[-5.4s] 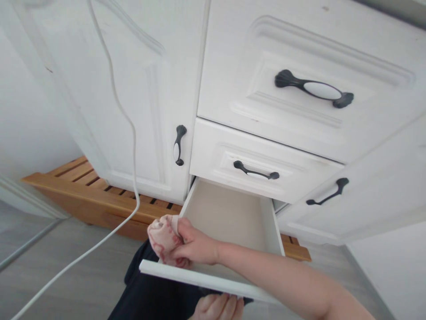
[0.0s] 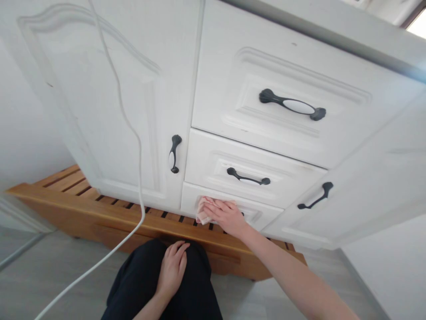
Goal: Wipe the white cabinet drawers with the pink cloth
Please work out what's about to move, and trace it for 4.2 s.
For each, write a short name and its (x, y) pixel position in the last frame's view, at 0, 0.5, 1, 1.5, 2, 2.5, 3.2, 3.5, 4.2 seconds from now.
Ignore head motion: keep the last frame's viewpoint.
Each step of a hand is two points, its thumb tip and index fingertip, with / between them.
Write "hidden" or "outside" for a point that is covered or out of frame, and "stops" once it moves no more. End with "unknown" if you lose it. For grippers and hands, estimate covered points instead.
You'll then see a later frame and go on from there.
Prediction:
pink cloth with red pattern: (205, 211) (250, 233) (190, 193) (187, 214) (224, 228) (266, 248) (253, 245) (251, 270) (254, 318)
left hand: (183, 253)/(189, 245) (184, 254)/(190, 245) (182, 254)/(188, 245) (182, 253)/(188, 245) (182, 255)/(188, 246) (182, 255)/(187, 245) (183, 258)/(187, 247) (187, 270)/(188, 256) (258, 316)/(252, 294)
right hand: (212, 216)/(203, 209) (261, 240)/(249, 231) (197, 201)/(188, 191) (191, 219)/(179, 217) (235, 231)/(221, 226) (264, 262)/(267, 244) (256, 254)/(253, 235) (254, 277)/(254, 256) outside/(274, 296)

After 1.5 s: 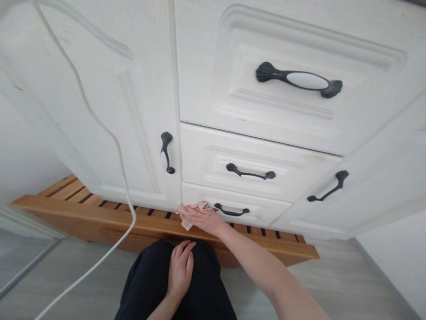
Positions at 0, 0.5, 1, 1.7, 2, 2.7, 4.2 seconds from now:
pink cloth with red pattern: (191, 214) (231, 226) (276, 244) (262, 242) (261, 267) outside (263, 307)
left hand: (190, 254)/(195, 245) (190, 256)/(195, 246) (190, 256)/(194, 245) (191, 259)/(194, 247) (196, 271)/(196, 257) outside/(264, 297) (267, 296)/(260, 273)
right hand: (195, 219)/(183, 218) (242, 228)/(227, 224) (275, 258)/(277, 240) (265, 250)/(262, 231) (266, 274)/(264, 253) outside/(288, 297) (274, 302)/(266, 290)

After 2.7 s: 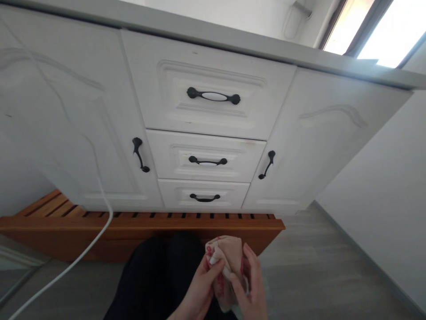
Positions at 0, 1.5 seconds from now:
pink cloth with red pattern: (225, 265) (222, 256)
left hand: (224, 260)/(224, 250) (222, 245)/(221, 235)
right hand: (234, 272)/(243, 248) (232, 253)/(228, 248)

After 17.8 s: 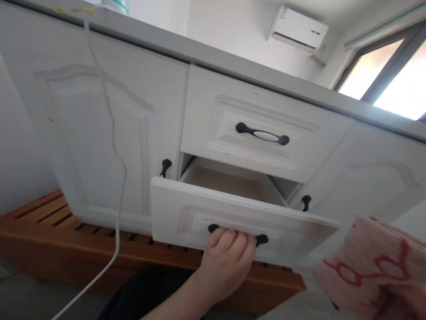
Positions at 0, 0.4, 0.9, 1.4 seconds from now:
pink cloth with red pattern: (373, 267) (257, 182) (174, 159) (302, 188)
white drawer with black handle: (238, 229) (235, 195) stops
left hand: (249, 247)/(253, 240) (242, 211)/(243, 206) (239, 205)/(240, 198) (239, 207)/(242, 202)
right hand: (362, 260)/(350, 235) (261, 192)/(260, 180) (185, 174)/(172, 168) (307, 202)/(301, 191)

